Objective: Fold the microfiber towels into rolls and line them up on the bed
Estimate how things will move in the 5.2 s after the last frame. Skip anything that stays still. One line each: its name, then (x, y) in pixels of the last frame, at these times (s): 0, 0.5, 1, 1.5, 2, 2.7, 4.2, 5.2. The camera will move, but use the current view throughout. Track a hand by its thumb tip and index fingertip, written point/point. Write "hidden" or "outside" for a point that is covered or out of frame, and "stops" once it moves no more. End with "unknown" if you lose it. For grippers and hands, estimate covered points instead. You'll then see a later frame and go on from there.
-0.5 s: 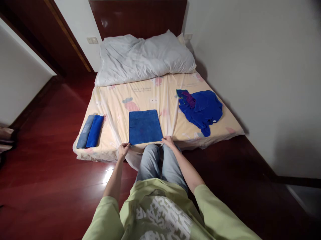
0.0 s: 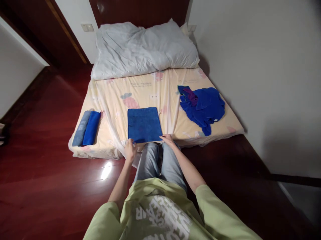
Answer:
left hand: (136, 143)/(136, 142) (162, 141)/(163, 140) (161, 142)/(164, 138) (151, 125)/(150, 121) (142, 116)/(139, 112) (138, 123)/(136, 117) (131, 145)/(130, 139) (128, 137)/(130, 136)

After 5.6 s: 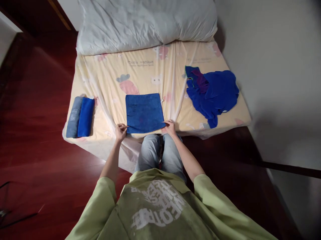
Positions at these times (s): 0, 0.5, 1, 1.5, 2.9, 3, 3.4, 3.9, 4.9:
small teal-blue towel: (145, 113) (145, 109) (145, 109) (145, 109) (144, 113) (145, 117) (146, 128) (147, 127) (146, 122)
left hand: (127, 126)/(127, 127) (128, 125)/(127, 125) (127, 125)/(127, 125) (127, 124)/(126, 124) (130, 129)/(135, 122) (129, 133)/(135, 126) (127, 144)/(134, 136) (127, 141)/(131, 137) (128, 131)/(127, 133)
right hand: (164, 123)/(162, 123) (163, 121)/(164, 122) (164, 120)/(164, 121) (163, 118)/(163, 121) (162, 125)/(157, 120) (163, 129)/(157, 123) (167, 139)/(161, 132) (169, 137)/(163, 132) (165, 127)/(165, 129)

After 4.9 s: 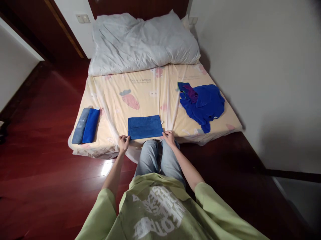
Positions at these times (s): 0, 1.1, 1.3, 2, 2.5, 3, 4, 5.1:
small teal-blue towel: (145, 127) (145, 127) (145, 127) (146, 129) (146, 129) (146, 130) (145, 124) (131, 123)
left hand: (129, 136)/(128, 138) (132, 140)/(134, 132) (130, 139)/(134, 132) (130, 133)/(129, 133) (130, 134)/(128, 132) (131, 136)/(133, 133) (131, 126)/(129, 127) (124, 137)/(126, 134)
right hand: (163, 132)/(163, 135) (161, 136)/(158, 129) (162, 134)/(159, 128) (163, 129)/(162, 130) (162, 129)/(162, 130) (161, 133)/(157, 129) (158, 123)/(159, 123) (144, 114)/(142, 115)

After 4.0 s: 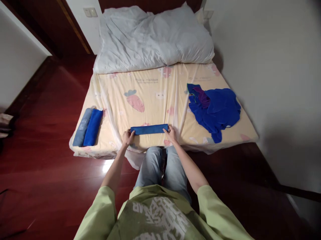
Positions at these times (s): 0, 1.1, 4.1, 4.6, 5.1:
small teal-blue towel: (149, 129) (134, 128) (101, 129) stops
long royal blue towel: (223, 105) (223, 105) (224, 104) (162, 141) (158, 152)
left hand: (134, 131)/(133, 131) (126, 142)/(129, 139) unknown
right hand: (164, 129)/(165, 129) (150, 118)/(147, 120) (205, 109)/(204, 103) (149, 170)/(144, 169) (154, 188)/(146, 184)

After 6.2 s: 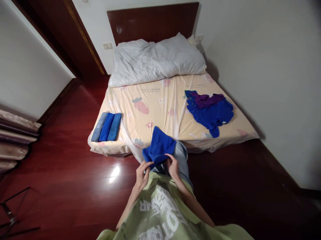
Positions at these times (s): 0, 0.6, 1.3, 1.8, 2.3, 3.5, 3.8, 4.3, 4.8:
long royal blue towel: (160, 147) (166, 156) (159, 151) (145, 147) (150, 148) (159, 135) (155, 101) (156, 118) (158, 124)
left hand: (150, 166)/(154, 164) (129, 160)/(133, 154) (100, 150)/(102, 149) (83, 152)/(86, 147) (88, 142)/(91, 140) (105, 123)/(105, 122) (95, 103)/(98, 101) (119, 132)/(121, 132) (122, 141)/(124, 142)
right hand: (167, 160)/(163, 155) (195, 153)/(195, 153) (215, 136)/(215, 136) (205, 149)/(200, 148) (208, 140)/(207, 140) (209, 109)/(212, 111) (215, 90)/(215, 89) (197, 123)/(197, 124) (199, 135)/(197, 136)

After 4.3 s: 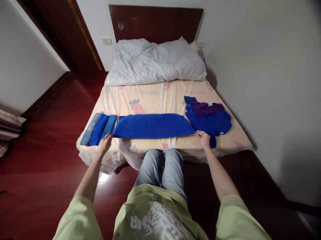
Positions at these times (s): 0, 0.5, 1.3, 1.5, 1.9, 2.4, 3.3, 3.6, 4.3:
long royal blue towel: (153, 125) (155, 131) (155, 132) (155, 132) (155, 132) (155, 132) (151, 134) stops
left hand: (112, 137)/(114, 138) (115, 147)/(116, 148) (127, 137)/(127, 131) (132, 135)/(129, 128) (130, 133)/(125, 123) (137, 136)/(136, 130) (138, 136)/(137, 128) (138, 136)/(137, 128) (136, 136)/(136, 130)
right hand: (196, 133)/(195, 134) (196, 145)/(195, 145) (169, 152)/(170, 145) (168, 152)/(171, 145) (169, 152)/(171, 144) (170, 148)/(171, 141) (186, 118)/(185, 117) (180, 118)/(180, 116) (190, 134)/(191, 130)

